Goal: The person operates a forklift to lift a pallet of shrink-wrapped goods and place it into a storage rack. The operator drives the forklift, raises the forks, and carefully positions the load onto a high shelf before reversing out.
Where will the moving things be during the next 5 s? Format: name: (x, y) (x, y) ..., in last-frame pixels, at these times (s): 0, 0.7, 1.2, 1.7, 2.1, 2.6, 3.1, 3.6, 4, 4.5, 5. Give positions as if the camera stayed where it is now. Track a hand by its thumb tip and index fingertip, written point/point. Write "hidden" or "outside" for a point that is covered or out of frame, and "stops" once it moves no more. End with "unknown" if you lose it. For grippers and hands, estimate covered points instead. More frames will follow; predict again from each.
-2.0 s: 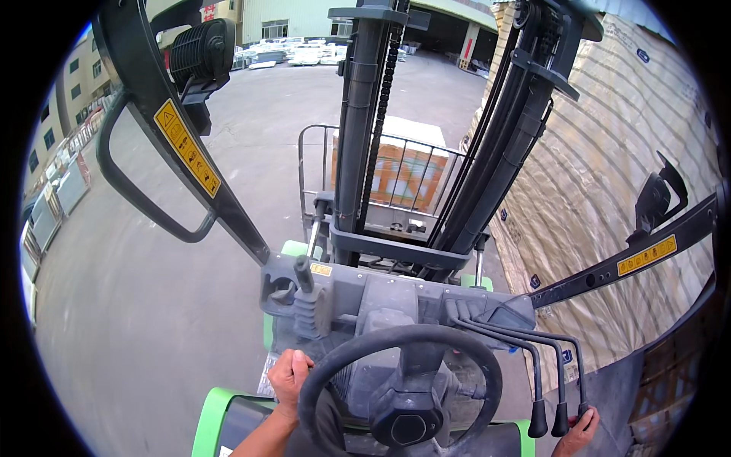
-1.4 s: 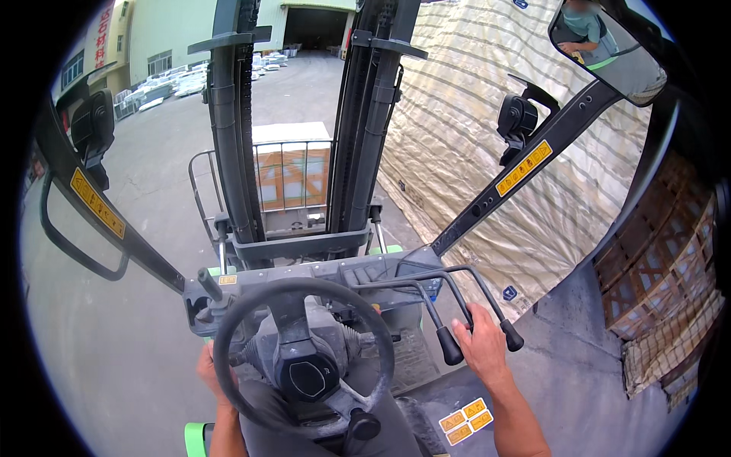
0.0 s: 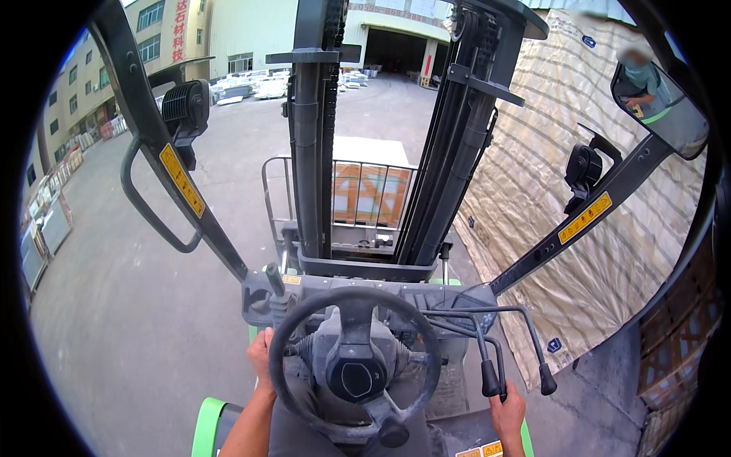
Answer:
black steering wheel with spinner knob: (355, 369) (355, 369) (355, 369) (355, 369) (355, 369) (355, 369) (353, 369) (381, 361) (368, 368) (361, 365) (325, 354)
black hydraulic control lever: (503, 390) (521, 375) stops
black hydraulic control lever: (546, 378) (538, 385) (525, 403) (553, 363) (547, 376) stops
left hand: (270, 330)/(275, 343) (269, 332)/(272, 343) (263, 335)/(267, 340) (264, 336)/(267, 338) (273, 338)/(275, 341) (281, 332)/(282, 350) (278, 343)/(281, 359) (300, 343)/(302, 347) (302, 348)/(303, 354) (278, 351)/(283, 365) (262, 340)/(266, 343)
right hand: (494, 393)/(504, 384) (530, 382)/(536, 381) (517, 400)/(524, 399) (548, 386)/(563, 374) (466, 403)/(476, 387) (466, 406)/(476, 388) (391, 416)/(397, 404) (438, 292)/(444, 284) (305, 321)/(304, 314) (429, 377)/(432, 372) (240, 380)/(240, 374)

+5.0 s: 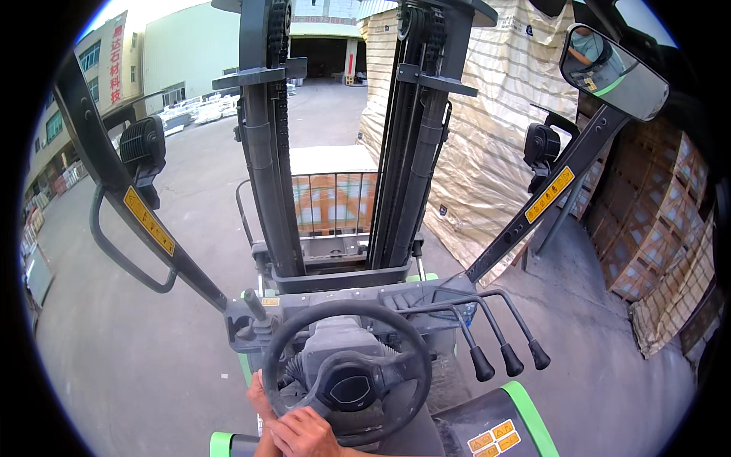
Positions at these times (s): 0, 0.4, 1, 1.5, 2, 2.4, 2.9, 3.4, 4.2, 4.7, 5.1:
black steering wheel with spinner knob: (348, 378) (281, 362) (213, 313) (190, 271) (192, 250) (204, 271) (205, 277) (198, 267) (200, 222) (181, 202) (191, 232)
left hand: (266, 377)/(270, 378) (219, 352)/(225, 360) unknown
right hand: (275, 429)/(275, 423) (343, 384)/(344, 379) (165, 253)/(165, 247) (140, 273)/(142, 267) (151, 247)/(154, 242) (155, 272)/(157, 266) (154, 275)/(156, 270) (166, 225)/(166, 222) (167, 254)/(166, 249) (205, 184)/(205, 182) (177, 281)/(178, 277)

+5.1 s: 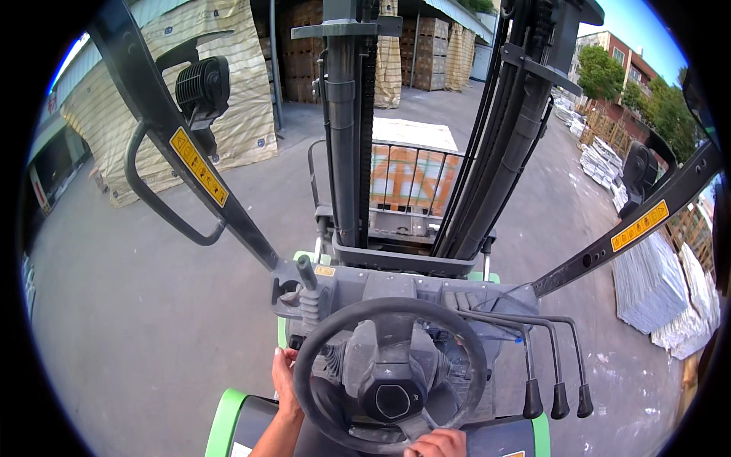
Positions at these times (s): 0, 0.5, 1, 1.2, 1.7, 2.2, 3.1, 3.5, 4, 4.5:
black steering wheel with spinner knob: (391, 386) (382, 388) (385, 387) (377, 394) (375, 380) (352, 372) (379, 379) (405, 380) (447, 389) (482, 396)
left hand: (278, 350)/(299, 353) (367, 436)/(371, 442) (377, 434)/(380, 438) (376, 431)/(380, 436) (373, 423)/(380, 428) (377, 421)/(377, 429) (373, 420)/(380, 424) (387, 423)/(393, 431) (418, 419)/(423, 428) (439, 412)/(442, 419)
right hand: (409, 448)/(417, 446) (424, 323)/(434, 332) (286, 333)/(299, 341) (356, 297)/(366, 305) (298, 417)/(307, 424) (325, 280)/(335, 292) (352, 448)/(361, 449) (478, 382)/(483, 391) (510, 379)/(515, 382) (486, 433)/(493, 433)

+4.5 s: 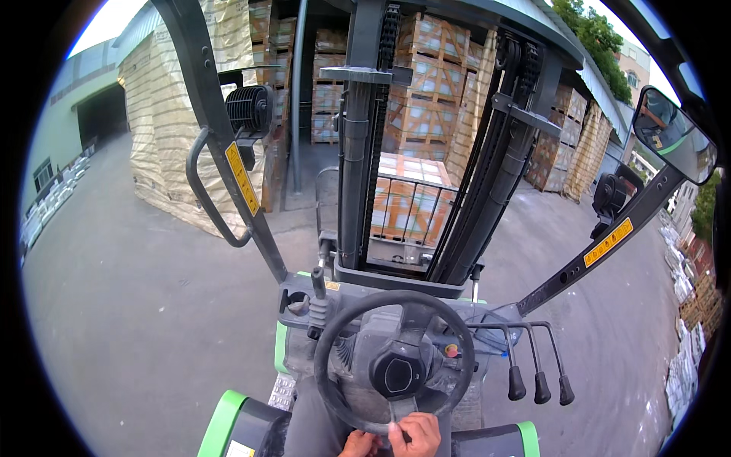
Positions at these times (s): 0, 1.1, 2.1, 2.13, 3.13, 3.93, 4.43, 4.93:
black steering wheel with spinner knob: (396, 368) (380, 359) (378, 363) (378, 363) (380, 351) (382, 355) stops
left hand: (377, 430)/(378, 439) (357, 428)/(356, 436) (355, 424)/(361, 434) (355, 424)/(360, 434) (336, 400)/(343, 410) (310, 297)/(306, 312) stops
right hand: (394, 424)/(401, 427) (283, 319)/(297, 329) (279, 359)/(293, 366) (282, 342)/(295, 349) (447, 307)/(452, 318) (297, 376)/(310, 383) (325, 272)/(335, 281) (411, 263)/(419, 275)

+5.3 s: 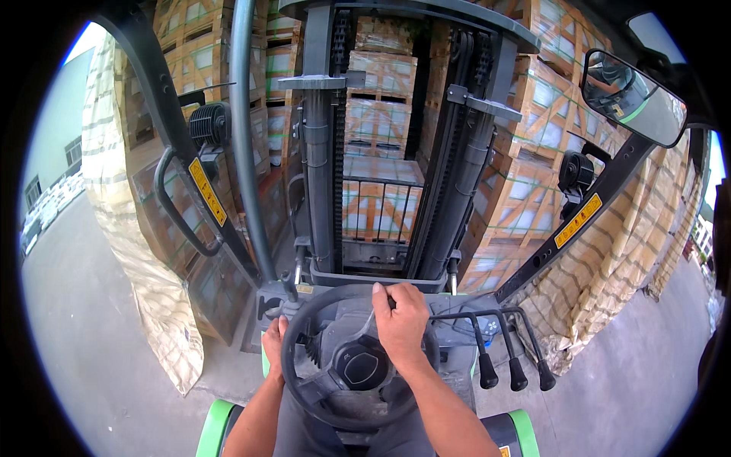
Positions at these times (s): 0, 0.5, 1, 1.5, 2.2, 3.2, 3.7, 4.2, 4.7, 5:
black steering wheel with spinner knob: (360, 361) (364, 361) (366, 350) (356, 331) (355, 315) (365, 291) stops
black hydraulic control lever: (487, 369) (487, 369) (487, 369) (487, 369) (487, 369) (472, 303) (480, 355) (477, 355) stops
left hand: (283, 318)/(287, 330) (288, 319)/(292, 333) (287, 313)/(290, 329) (282, 303)/(285, 318) (290, 290)/(291, 306) (297, 290)/(297, 304) stops
right hand: (377, 288)/(385, 299) (414, 311)/(420, 320) (424, 326)/(431, 334) (411, 309)/(417, 317) (407, 285)/(413, 293) (454, 292)/(463, 281) (472, 347)/(479, 334) (470, 348)/(476, 338) stops

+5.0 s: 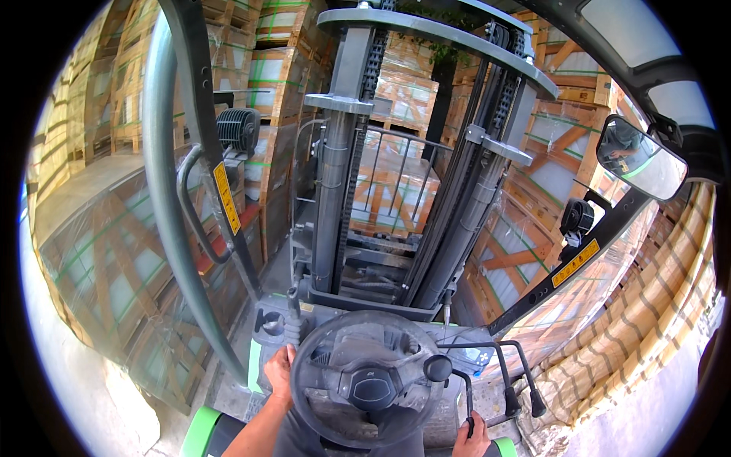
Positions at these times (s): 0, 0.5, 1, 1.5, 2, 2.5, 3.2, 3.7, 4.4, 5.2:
black hydraulic control lever: (471, 424) (470, 424) (470, 424) (472, 425) (475, 427) (479, 430) (483, 434) (482, 435) (474, 431) (486, 399)
right hand: (467, 424)/(473, 415) (466, 425)/(472, 417) (466, 425)/(472, 416) (466, 426)/(471, 418) (469, 427)/(478, 416) (472, 430)/(479, 420) (476, 433)/(483, 422) (475, 433)/(482, 422) (469, 430)/(480, 417) (484, 397)/(490, 384)

